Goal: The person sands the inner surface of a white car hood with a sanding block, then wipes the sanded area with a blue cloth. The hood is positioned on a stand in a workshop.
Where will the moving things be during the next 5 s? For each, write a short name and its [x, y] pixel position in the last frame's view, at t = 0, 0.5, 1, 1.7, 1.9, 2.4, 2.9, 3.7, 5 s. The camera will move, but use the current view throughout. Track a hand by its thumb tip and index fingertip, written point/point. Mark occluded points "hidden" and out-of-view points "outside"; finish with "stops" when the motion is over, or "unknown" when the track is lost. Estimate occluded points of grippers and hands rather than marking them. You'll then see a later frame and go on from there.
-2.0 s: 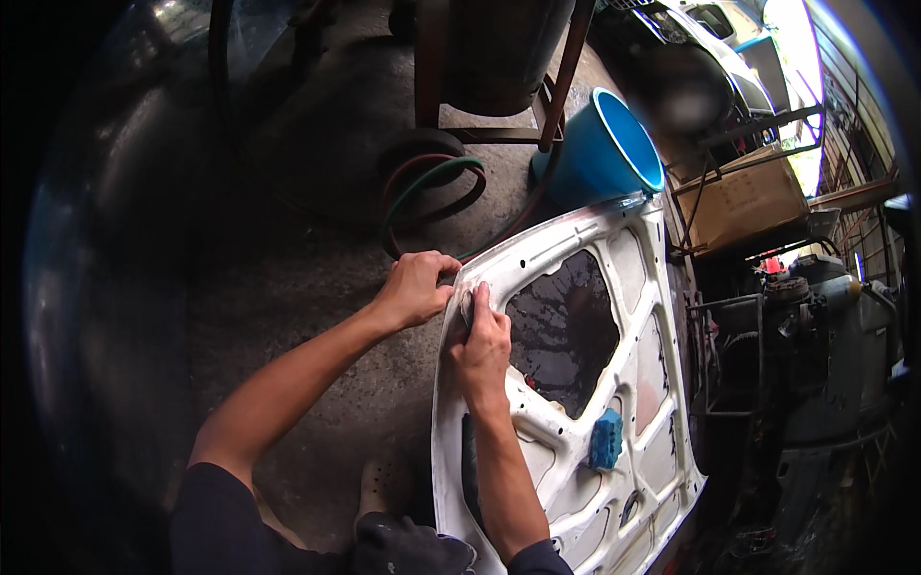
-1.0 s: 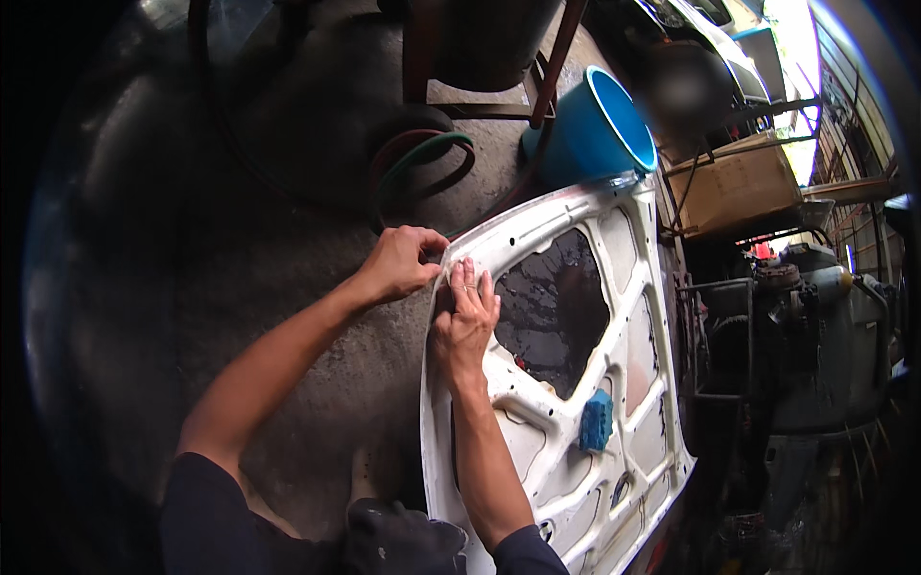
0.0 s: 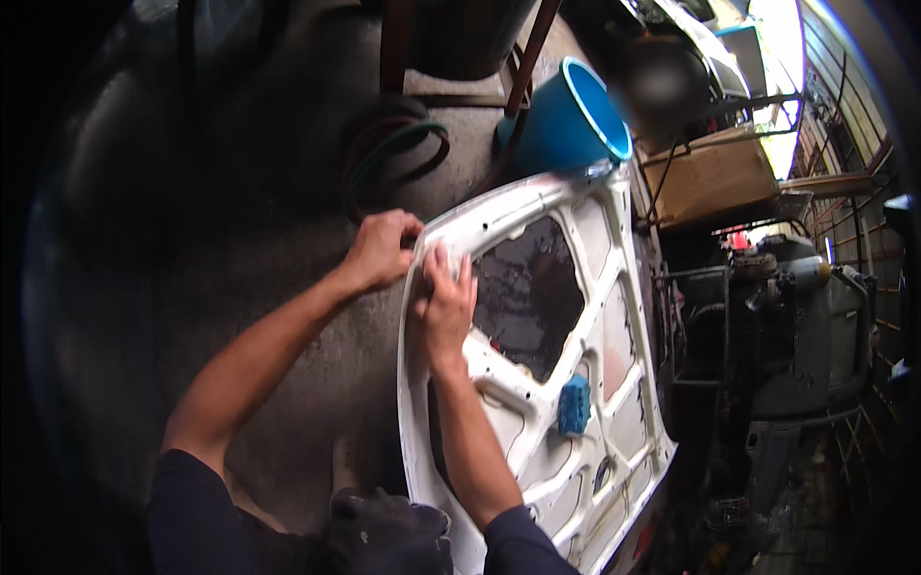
sanding block wrapped in dark grey sandpaper: hidden hidden hidden hidden hidden [500, 309] [474, 296] [441, 285] [446, 280]
left hand: [410, 254]/[421, 228] [415, 257]/[418, 234] [422, 260]/[425, 234] [413, 262]/[421, 235] [406, 263]/[417, 232] [405, 291]/[420, 263] [415, 271]/[431, 236] [398, 277]/[420, 229] [411, 260]/[425, 242]
right hand: [426, 297]/[430, 249] [429, 299]/[429, 253] [428, 291]/[431, 249] [429, 274]/[435, 239] [423, 285]/[431, 246] [535, 287]/[508, 272] [462, 289]/[462, 270] [416, 293]/[432, 256] [424, 286]/[435, 244]

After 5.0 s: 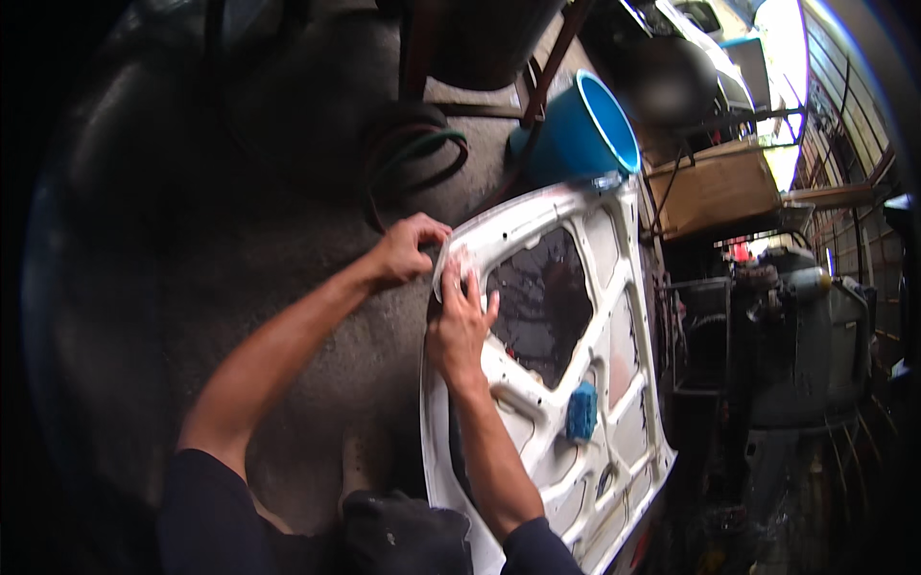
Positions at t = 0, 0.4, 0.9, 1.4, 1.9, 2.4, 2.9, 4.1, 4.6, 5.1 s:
sanding block wrapped in dark grey sandpaper: [466, 287] [501, 308] [537, 329] [545, 331] [556, 379] [572, 410] [586, 456] outside [602, 518] [569, 445]
left hand: [433, 266]/[446, 249] [419, 261]/[446, 242] [400, 260]/[435, 259] [413, 260]/[431, 261] [421, 262]/[434, 262] [425, 255]/[436, 257] [419, 246]/[430, 245] [400, 226]/[421, 230] [405, 223]/[416, 228] [409, 249]/[421, 248]
right hand: [444, 292]/[457, 251] [445, 280]/[457, 238] [562, 308]/[543, 299] [572, 306]/[545, 297] [583, 359]/[564, 350] [574, 398]/[579, 392] [583, 453]/[588, 447] outside [596, 516]/[606, 511] [573, 448]/[572, 441]

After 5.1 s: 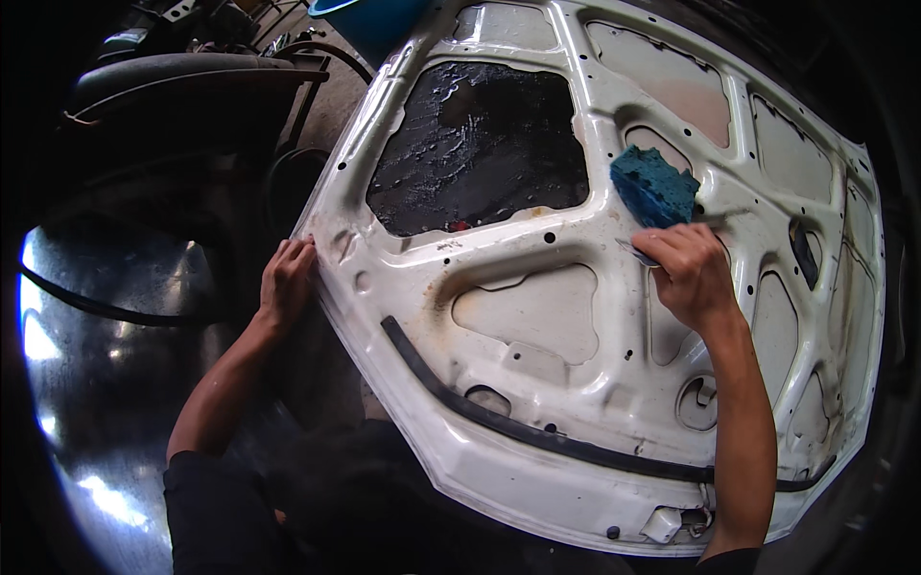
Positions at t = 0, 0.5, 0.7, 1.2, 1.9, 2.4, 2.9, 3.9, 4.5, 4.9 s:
sanding block wrapped in dark grey sandpaper: [648, 256] [520, 231] [535, 249] [528, 257] [531, 255] [497, 264] [507, 249] [526, 228] [519, 250] [540, 230]
left hand: [307, 264]/[311, 254] [337, 271]/[333, 272] [430, 288]/[435, 253] [449, 313]/[468, 250] [455, 248]/[464, 216] [460, 244]/[462, 218] [458, 247]/[476, 214] stops
right hand: [660, 254]/[645, 247] [544, 238]/[504, 225] [560, 256]/[529, 244] [551, 272]/[516, 246] [510, 272]/[493, 249] [487, 278]/[474, 260] [480, 278]/[466, 259] [488, 265]/[482, 250] [494, 269]/[487, 259] [501, 268]/[491, 257]

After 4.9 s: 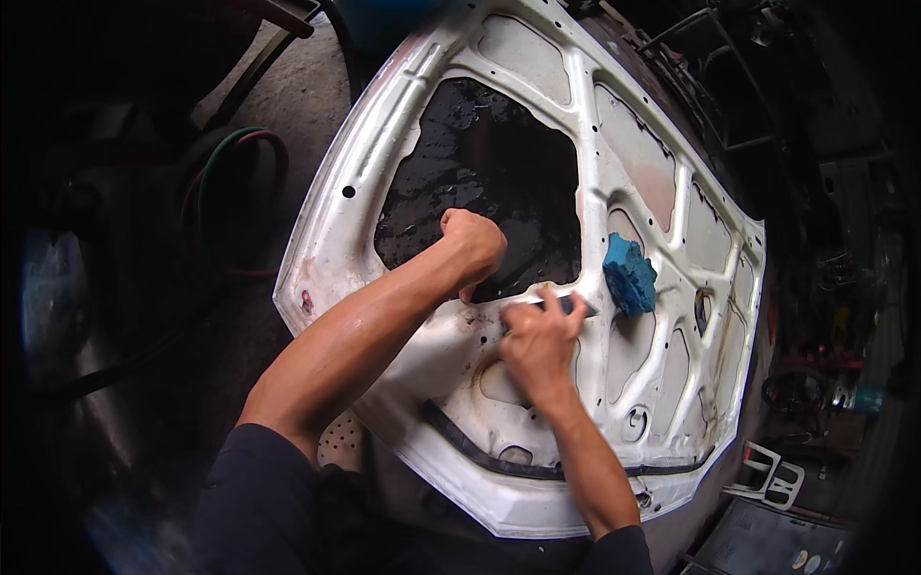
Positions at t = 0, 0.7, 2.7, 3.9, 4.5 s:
sanding block wrapped in dark grey sandpaper: [554, 309] [527, 312] [414, 343] [428, 324] [419, 315]
blue cloth: [629, 275] [629, 275] [627, 256] [673, 248] [668, 250]
left hand: [458, 305]/[467, 264] [457, 300]/[469, 258] [405, 367]/[435, 325] [436, 357]/[467, 320] [429, 344]/[456, 324]
right hand: [512, 338]/[496, 322] [489, 341]/[477, 332] [629, 260]/[624, 246] [700, 265]/[669, 228] [716, 268]/[671, 234]

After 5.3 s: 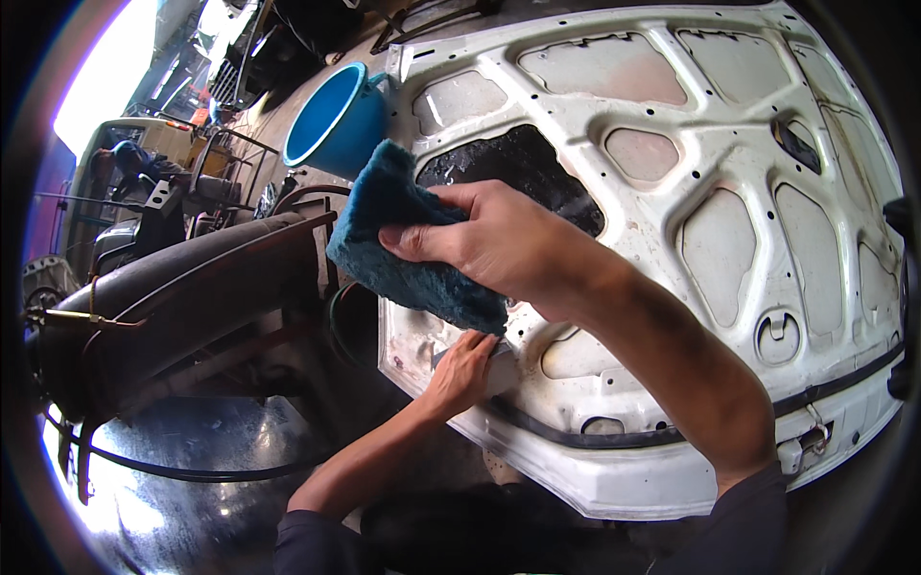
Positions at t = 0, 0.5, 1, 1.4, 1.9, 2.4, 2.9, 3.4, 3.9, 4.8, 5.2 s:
sanding block wrapped in dark grey sandpaper: [463, 355] [520, 311] [505, 330] [493, 345] [479, 363] [491, 344] [491, 362] [511, 337] [492, 357] [505, 351] [503, 348]
blue cloth: [406, 244] [402, 236] [431, 217] [454, 217] [601, 179] [648, 199] stops
left hand: [501, 348]/[513, 326] [526, 341]/[532, 312] [521, 340]/[527, 316] [526, 337]/[531, 313] [510, 357]/[514, 326] [514, 358]/[517, 326] [523, 368]/[523, 321] [518, 364]/[524, 319] [517, 369]/[524, 326] [531, 354]/[530, 314] [527, 353]/[529, 311]
right hand: [383, 242]/[385, 241] [388, 232]/[387, 233] [405, 211]/[408, 219] [438, 202]/[433, 210] [602, 148]/[597, 170] [696, 170]/[705, 188] [697, 211]/[703, 214] [698, 214]/[699, 208] stops

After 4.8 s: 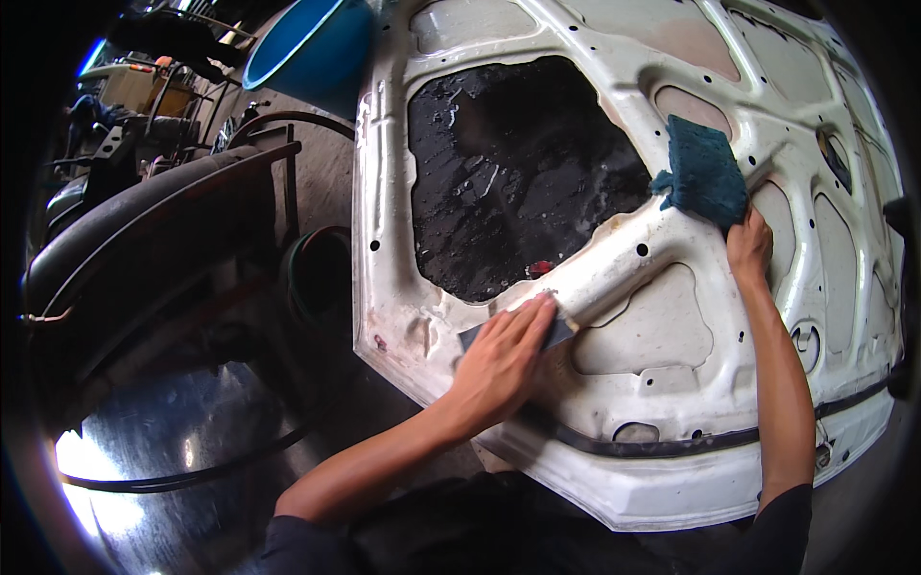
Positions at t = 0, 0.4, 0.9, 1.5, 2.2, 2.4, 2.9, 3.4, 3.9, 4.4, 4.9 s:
sanding block wrapped in dark grey sandpaper: [521, 332] [520, 329] [515, 337] [503, 331] [536, 306] [530, 310] [516, 325] [548, 305] [531, 311] [524, 326] [530, 319]
left hand: [552, 337]/[556, 287] [551, 337]/[557, 285] [545, 339]/[548, 293] [526, 345]/[536, 298] [532, 332]/[550, 289] [527, 334]/[542, 292] [533, 329]/[548, 286] [544, 332]/[560, 283] [538, 340]/[550, 289] [526, 342]/[543, 292] [529, 333]/[543, 285]

